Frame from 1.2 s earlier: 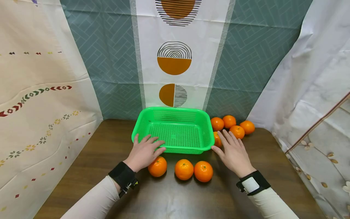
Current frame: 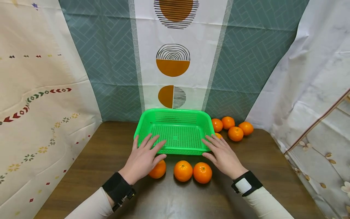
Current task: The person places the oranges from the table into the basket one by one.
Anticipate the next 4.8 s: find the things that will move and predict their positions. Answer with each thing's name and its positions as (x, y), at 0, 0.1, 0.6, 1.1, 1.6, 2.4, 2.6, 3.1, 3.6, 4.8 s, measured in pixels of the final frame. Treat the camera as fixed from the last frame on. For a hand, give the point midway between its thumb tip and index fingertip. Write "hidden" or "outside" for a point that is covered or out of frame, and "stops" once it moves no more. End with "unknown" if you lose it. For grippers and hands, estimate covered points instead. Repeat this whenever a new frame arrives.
orange: (157, 168) (157, 168) (157, 168) (157, 168) (157, 168) (157, 167) (158, 167) (161, 161) (157, 140) (155, 133)
left hand: (164, 149) (163, 151) (162, 163) (161, 174) (162, 175) (161, 172) (161, 172) (164, 166) (160, 145) (158, 134)

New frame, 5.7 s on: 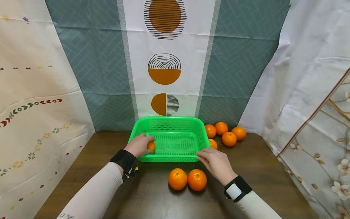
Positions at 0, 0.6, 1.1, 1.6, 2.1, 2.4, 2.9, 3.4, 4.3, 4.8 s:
left hand: (152, 147) (153, 148) (153, 148) (154, 147) (154, 143) (155, 141) (157, 149) (161, 159) (179, 182) (183, 187)

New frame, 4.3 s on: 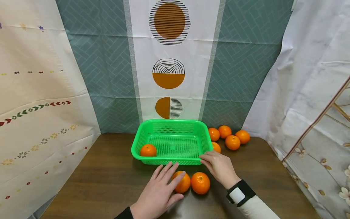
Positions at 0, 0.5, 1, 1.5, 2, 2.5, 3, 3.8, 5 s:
orange: (181, 182) (181, 182) (181, 182) (181, 183) (182, 182) (182, 182) (182, 181) (181, 176) (167, 140)
left hand: (182, 185) (187, 190) (188, 188) (186, 187) (186, 187) (187, 187) (187, 186) (185, 181) (170, 144)

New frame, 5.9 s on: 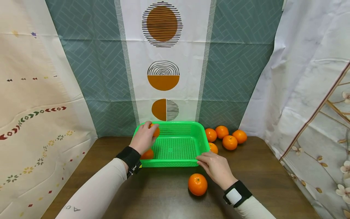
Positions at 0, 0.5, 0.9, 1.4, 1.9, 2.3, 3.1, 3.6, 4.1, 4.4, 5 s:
orange: (153, 131) (151, 134) (149, 138) (149, 142) (148, 142) (148, 142) hidden hidden hidden hidden (146, 144)
left hand: (156, 132) (155, 135) (153, 138) (153, 141) (152, 142) (151, 142) (153, 141) (157, 139) (160, 138) (160, 141) (167, 151)

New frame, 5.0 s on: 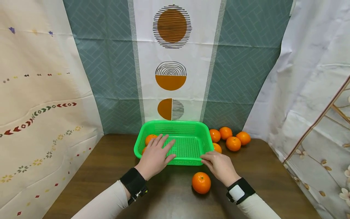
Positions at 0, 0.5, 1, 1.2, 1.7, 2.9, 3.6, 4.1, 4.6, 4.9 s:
orange: (201, 183) (201, 183) (201, 183) (201, 183) (201, 183) (201, 185) (198, 182) (190, 175) (186, 163) (181, 155)
left hand: (173, 149) (183, 164) (191, 180) (195, 187) (202, 194) (205, 189) (203, 186) (194, 178) (190, 167) (185, 158)

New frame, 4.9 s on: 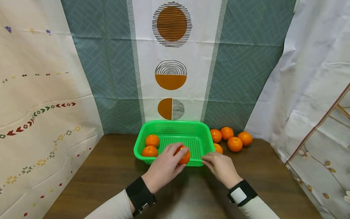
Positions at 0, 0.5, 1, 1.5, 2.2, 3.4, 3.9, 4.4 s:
orange: (182, 155) (175, 146) (169, 145) (168, 145) (167, 150) (167, 155) stops
left hand: (186, 158) (179, 151) (175, 148) (174, 148) (173, 150) (171, 154) (172, 153) (174, 149)

